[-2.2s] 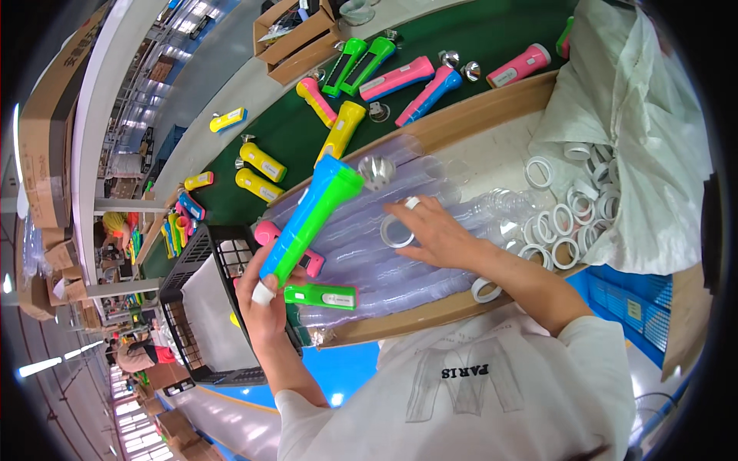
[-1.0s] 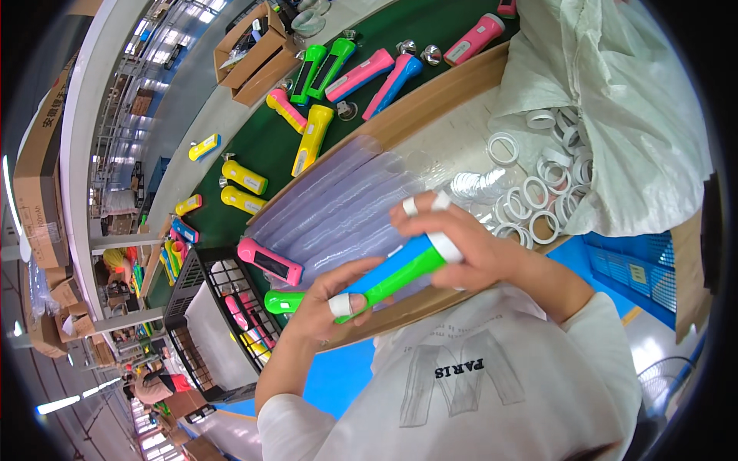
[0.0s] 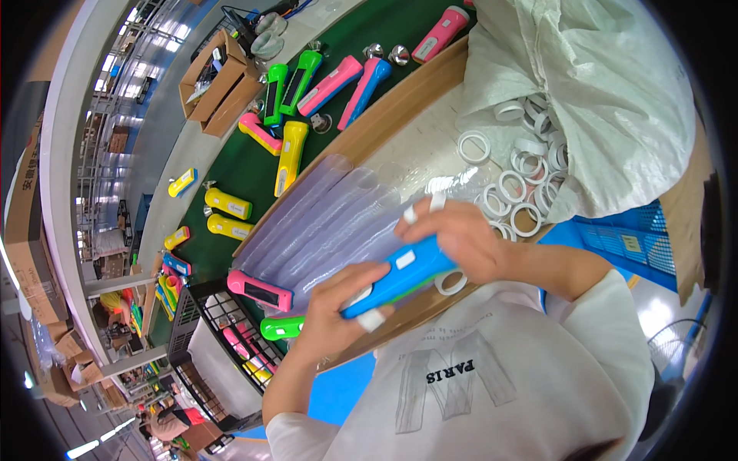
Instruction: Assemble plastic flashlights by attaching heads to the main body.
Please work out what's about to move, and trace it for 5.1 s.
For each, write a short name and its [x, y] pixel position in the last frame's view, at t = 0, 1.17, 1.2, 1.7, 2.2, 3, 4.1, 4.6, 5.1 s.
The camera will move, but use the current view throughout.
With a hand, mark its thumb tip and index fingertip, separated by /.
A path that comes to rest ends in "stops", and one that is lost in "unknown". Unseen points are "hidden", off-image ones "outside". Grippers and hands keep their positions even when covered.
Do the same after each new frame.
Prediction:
green and blue flashlight: [400, 275] [412, 246] [414, 248] [420, 232] [381, 14] outside stops
green and blue flashlight: [300, 82] [300, 82] [300, 82] [300, 82] [300, 82] [300, 82] [300, 82] [323, 52] [352, 147]
yellow and green flashlight: [289, 157] [289, 157] [289, 157] [289, 157] [289, 157] [244, 207] [249, 195] stops
pink and blue flashlight: [330, 86] [330, 86] [330, 86] [330, 86] [294, 108] [239, 150] [272, 235] stops
pink and blue flashlight: [364, 93] [364, 93] [364, 93] [364, 93] [364, 93] [254, 153] [294, 228] stops
white plastic head ring: hidden [414, 194] [416, 197] [436, 194] outside hidden outside stops
white plastic head ring: [474, 146] [474, 146] [474, 146] [474, 146] [478, 147] [441, 162] [412, 133] [412, 123] [409, 123]
left hand: [388, 307]/[392, 268] [416, 282]/[420, 252] [423, 283]/[423, 254] [436, 267]/[415, 240] [379, 41]/[364, 37] [267, 149]/[244, 118] [355, 97]/[353, 97] [322, 78]/[307, 71] [325, 177]/[334, 176]
right hand: [445, 246]/[411, 237] [420, 185]/[394, 174] [420, 191]/[395, 178] [434, 199]/[431, 184] [461, 170]/[470, 148] [435, 188]/[443, 164] [412, 162]/[404, 109] [412, 152]/[401, 100] [405, 153]/[410, 92]

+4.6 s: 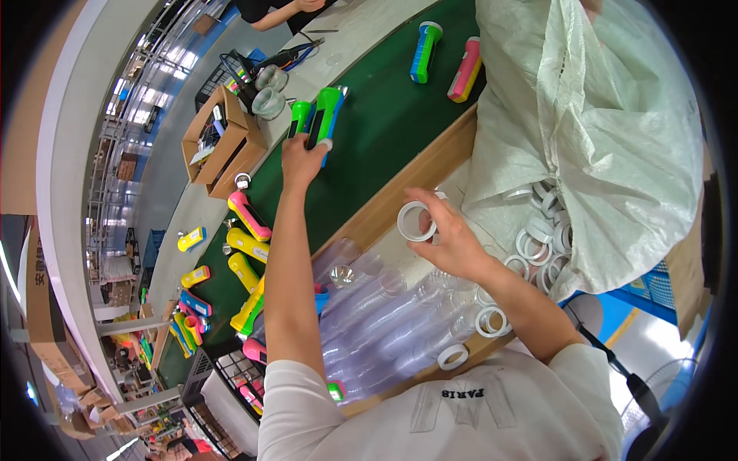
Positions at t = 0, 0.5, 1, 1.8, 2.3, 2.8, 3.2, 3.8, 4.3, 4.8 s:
green and blue flashlight: [324, 121] [357, 275] [331, 354] [385, 344] [380, 337] [399, 352] [409, 334] [344, 187] [438, 115] [438, 115]
white plastic head ring: [416, 221] [414, 229] [404, 287] [410, 289] [414, 291] [430, 316] [430, 298] [337, 143] [419, 82] [419, 82]
white plastic head ring: hidden hidden hidden hidden hidden hidden hidden hidden [435, 246] [423, 224]
left hand: [325, 147]/[309, 138] [332, 287]/[340, 277] [322, 350]/[296, 311] [374, 343]/[368, 314] [380, 344]/[364, 309] [390, 347]/[398, 319] [411, 333]/[389, 297] [339, 187]/[339, 180] [379, 283]/[384, 266] [388, 201]/[377, 190]
right hand: [416, 243]/[405, 192] [410, 245]/[415, 186] [406, 290]/[400, 252] [401, 259]/[388, 267] [410, 244]/[395, 262] [425, 264]/[394, 268] [411, 252]/[401, 267] [514, 186]/[509, 176] [446, 247]/[445, 246] [438, 196]/[411, 215]

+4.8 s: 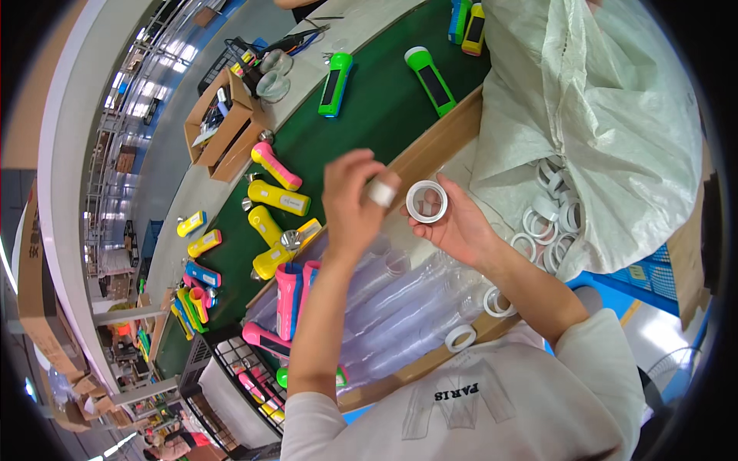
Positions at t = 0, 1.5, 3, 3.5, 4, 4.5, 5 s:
green and blue flashlight: [334, 84] [382, 293] [401, 384] [402, 314] [382, 369] [388, 330] [379, 355]
white plastic head ring: [427, 202] [424, 202] [433, 344] [429, 279] [409, 316] [426, 287] [417, 309]
left hand: [391, 178]/[379, 167] [333, 334]/[336, 298] [411, 378]/[396, 323] [390, 329]/[396, 289] [390, 382]/[371, 355] [373, 347]/[380, 327] [384, 363]/[365, 330]
right hand: [441, 174]/[415, 193] [440, 191]/[405, 193] [414, 320]/[374, 312] [405, 250]/[387, 267] [393, 323]/[383, 313] [403, 261]/[386, 274] [415, 307]/[386, 292]

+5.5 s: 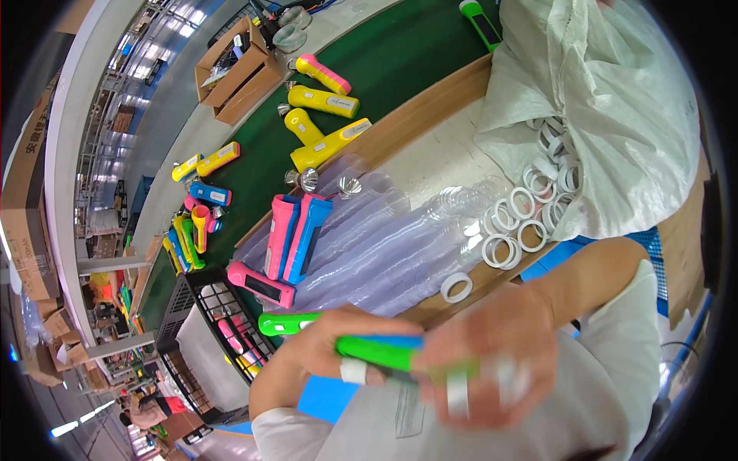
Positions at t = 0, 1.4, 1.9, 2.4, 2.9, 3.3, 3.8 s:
green and blue flashlight: [398, 354] [423, 229] [456, 205] [400, 64] [404, 56] stops
white plastic head ring: hidden [438, 169] [475, 159] [405, 30] [397, 26] stops
white plastic head ring: hidden hidden hidden hidden hidden [477, 181] [435, 165]
left hand: [378, 383]/[414, 328] [372, 244]/[421, 241] [453, 249]/[438, 229] [391, 97]/[376, 81] [385, 208]/[385, 194] [373, 199]/[367, 194] [401, 135]/[386, 121]
right hand: [475, 391]/[469, 375] [452, 164]/[419, 157] [452, 168]/[445, 151] [506, 130]/[511, 113] [517, 127]/[516, 105] [475, 190]/[479, 184] [435, 186]/[430, 138]

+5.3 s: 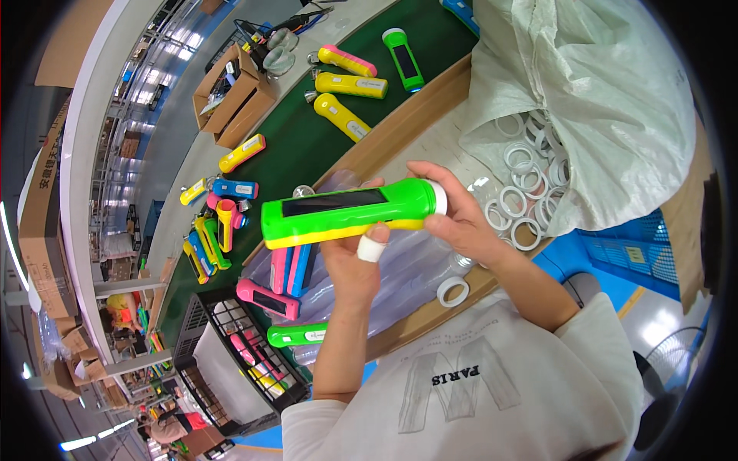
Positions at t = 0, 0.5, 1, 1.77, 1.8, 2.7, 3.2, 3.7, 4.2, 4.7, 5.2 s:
yellow and green flashlight: [352, 213] [402, 269] [391, 250] [396, 193] [395, 201] [336, 120] [314, 97] stops
yellow and green flashlight: [341, 118] [341, 118] [341, 118] [341, 118] [341, 118] [341, 118] [341, 118] [373, 82] [326, 124] [350, 225] [377, 245]
white plastic head ring: [438, 199] [458, 236] hidden hidden hidden [353, 68] [326, 64] stops
white plastic head ring: hidden hidden hidden hidden hidden hidden [434, 156] [424, 156] [428, 153] [412, 179] [429, 206]
left hand: [386, 224]/[354, 188] [382, 322]/[377, 262] [394, 291]/[381, 241] [385, 246]/[376, 208] [384, 239]/[379, 204] [313, 136]/[326, 139] [375, 206]/[378, 194] [391, 108]/[387, 99] [325, 163]/[313, 157] [340, 289]/[339, 267] [353, 299]/[371, 259]
right hand: [423, 223]/[411, 162] [432, 293]/[412, 233] [434, 222]/[405, 207] [416, 154]/[403, 171] [417, 151]/[403, 171] [498, 140]/[504, 127] [441, 179]/[436, 152] [431, 180]/[422, 134] [434, 178]/[423, 132] [424, 208]/[408, 153] [440, 236]/[411, 182]

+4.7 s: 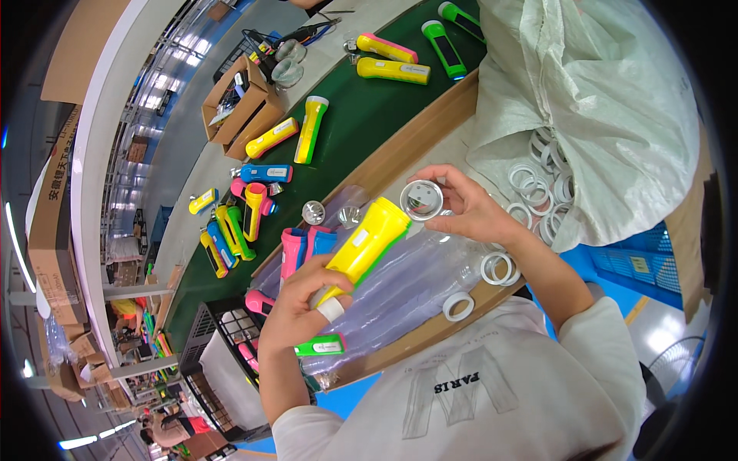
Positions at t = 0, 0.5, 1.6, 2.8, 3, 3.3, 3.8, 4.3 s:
yellow and green flashlight: [361, 250] [386, 269] [421, 248] [433, 254] [445, 268] [439, 258] [457, 268] [445, 239]
white plastic head ring: [421, 199] [437, 228] [453, 217] [440, 197] [450, 213] [453, 218] [466, 206] [456, 193]
left hand: [349, 307]/[349, 286] [361, 317]/[380, 281] [395, 286]/[403, 247] [408, 265]/[443, 256] [453, 303]/[462, 273] [450, 289]/[435, 260] [453, 308]/[483, 279] [453, 277]/[440, 245]
right hand: [431, 228]/[417, 173] [447, 256]/[420, 204] [434, 185]/[416, 212] [452, 185]/[428, 179] [460, 206]/[458, 210] [455, 225]/[461, 221] [482, 198]/[464, 196] [458, 182]/[459, 186]

